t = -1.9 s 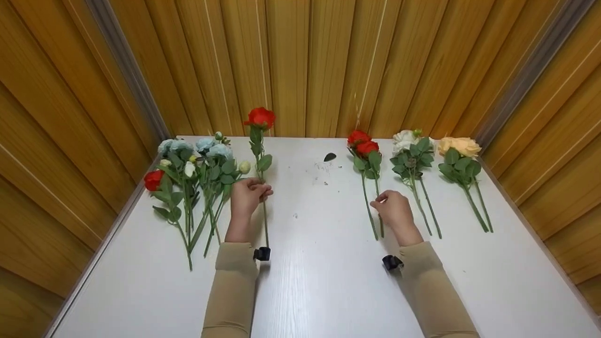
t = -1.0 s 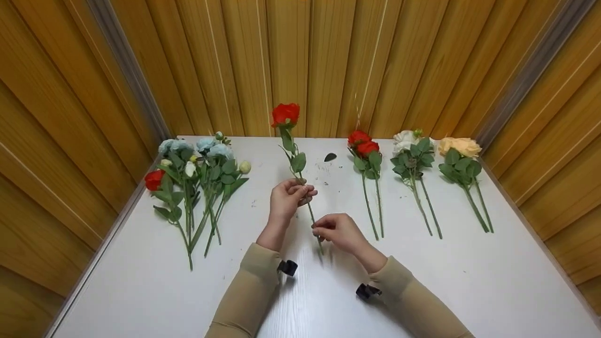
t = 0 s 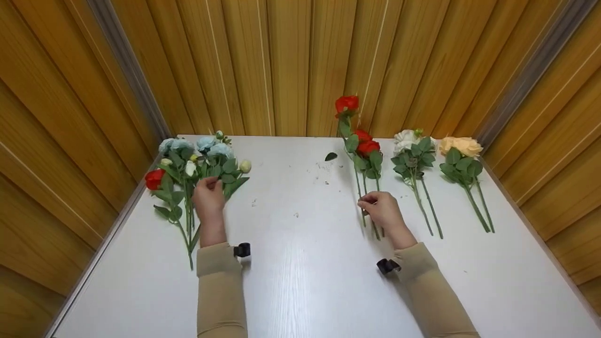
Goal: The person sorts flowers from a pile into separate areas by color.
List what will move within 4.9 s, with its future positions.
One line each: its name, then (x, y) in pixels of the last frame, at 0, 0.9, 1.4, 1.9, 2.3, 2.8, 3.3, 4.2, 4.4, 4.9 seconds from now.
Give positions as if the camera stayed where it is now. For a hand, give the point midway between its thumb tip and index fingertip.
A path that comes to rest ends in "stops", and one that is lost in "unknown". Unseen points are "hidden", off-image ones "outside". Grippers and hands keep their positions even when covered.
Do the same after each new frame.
red rose: (354, 160) (372, 168) (372, 171) (372, 171) (369, 171) (361, 174) (345, 181) (376, 173) stops
red rose: (173, 210) (173, 209) (184, 207) (200, 200) (197, 208) (183, 189) (196, 175) (252, 168) (272, 168) (306, 171)
left hand: (223, 182) (175, 222) (194, 228) (210, 215) (210, 224) (199, 205) (212, 191) (262, 185) (282, 187) (315, 193)
right hand: (364, 206) (381, 214) (384, 216) (385, 216) (383, 216) (384, 213) (377, 220) (380, 217) (380, 217) (350, 213)

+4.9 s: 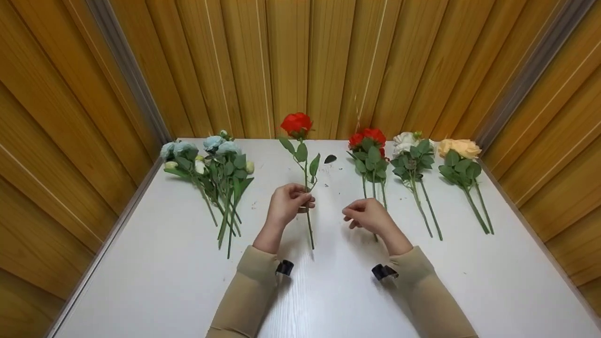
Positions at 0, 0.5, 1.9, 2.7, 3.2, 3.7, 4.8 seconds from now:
red rose: (305, 174) (318, 173) (362, 188) stops
light blue flower sprig: (226, 173) (226, 173) (226, 173) (226, 173) (226, 173) (227, 170) (266, 144)
left hand: (315, 196) (325, 197) (257, 180) (241, 183) (228, 205) (233, 208) (285, 188)
right hand: (349, 215) (330, 224) (385, 222) (384, 222) (375, 215) (343, 223) (282, 214)

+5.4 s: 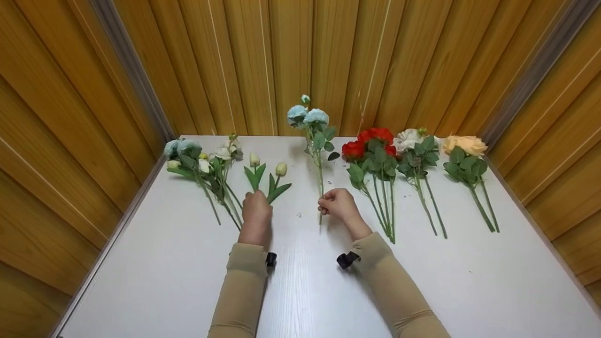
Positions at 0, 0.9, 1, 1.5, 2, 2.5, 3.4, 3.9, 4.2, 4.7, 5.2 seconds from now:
light blue flower sprig: (316, 150) (324, 169) stops
cream tulip: (255, 191) (234, 196) (235, 194) (237, 197) (251, 173) (280, 168) (279, 184) stops
cream tulip: (267, 200) (267, 200) (267, 200) (267, 200) (267, 200) (267, 200) (245, 202) (245, 190) (257, 181) (276, 171) (283, 182)
left hand: (271, 209) (240, 212) (239, 207) (241, 210) (256, 192) (288, 190) (248, 214) (252, 203) (268, 189) (266, 187) (223, 204)
right hand: (324, 207) (337, 215) (336, 217) (334, 218) (309, 211) (282, 212) (286, 214) (287, 216) (275, 216) (282, 206) (289, 210)

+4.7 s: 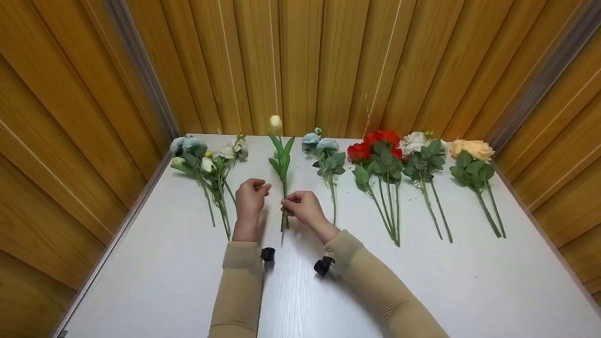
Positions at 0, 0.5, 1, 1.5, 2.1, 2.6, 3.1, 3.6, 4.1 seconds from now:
cream tulip: (284, 171) (289, 181) (290, 187) stops
white flower sprig: (226, 175) (226, 175) (226, 175) (230, 174) (263, 157) (331, 136) (409, 137) (427, 167) (426, 167)
left hand: (271, 186) (228, 203) (230, 205) (238, 196) (276, 186) (284, 183) (215, 206) (218, 216) (221, 199)
right hand: (287, 206) (294, 210) (289, 212) (292, 211) (277, 209) (327, 196) (409, 194) (436, 213) (440, 213)

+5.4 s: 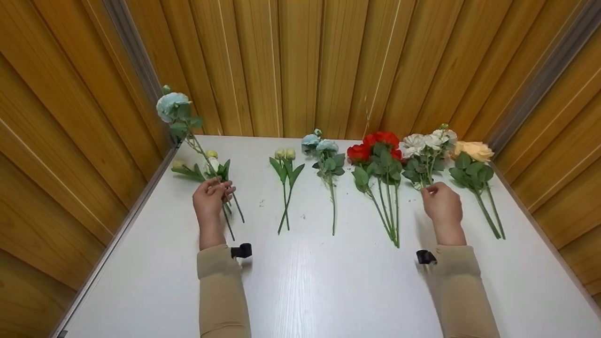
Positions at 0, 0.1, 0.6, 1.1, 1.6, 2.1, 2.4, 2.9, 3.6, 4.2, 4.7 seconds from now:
light blue flower sprig: (192, 139) (197, 136) (257, 141) (291, 140) (326, 139) (327, 162) stops
cream tulip: (208, 184) (208, 184) (208, 184) (208, 184) (208, 184) (208, 188) (209, 188) (211, 184) (284, 148) (294, 174) (290, 184)
left hand: (227, 184) (231, 181) (277, 182) (303, 189) (248, 191) (224, 210) (226, 213) (224, 201) (290, 190) (249, 197) (230, 216)
right hand: (428, 193) (410, 193) (311, 216) (300, 213) (330, 208) (338, 223) (336, 223) (336, 216) (299, 181) (299, 193) (295, 206)

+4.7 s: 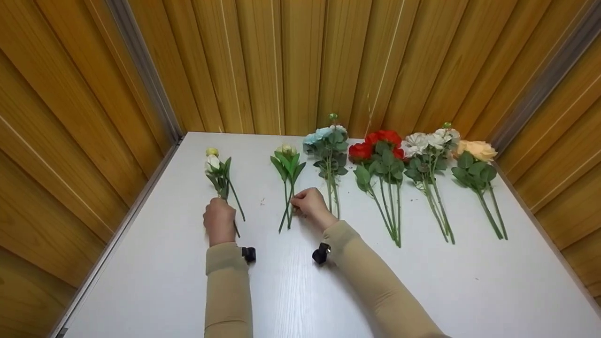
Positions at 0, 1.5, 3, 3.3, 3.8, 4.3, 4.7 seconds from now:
white rosebud: (224, 192) (263, 161) (438, 173) (454, 191) (448, 197) (449, 194) (449, 192)
left hand: (231, 214) (279, 182) (240, 198) (240, 198) (243, 200) (246, 196) (246, 192)
right hand: (297, 205) (281, 203) (441, 213) (462, 232) (460, 234) unknown

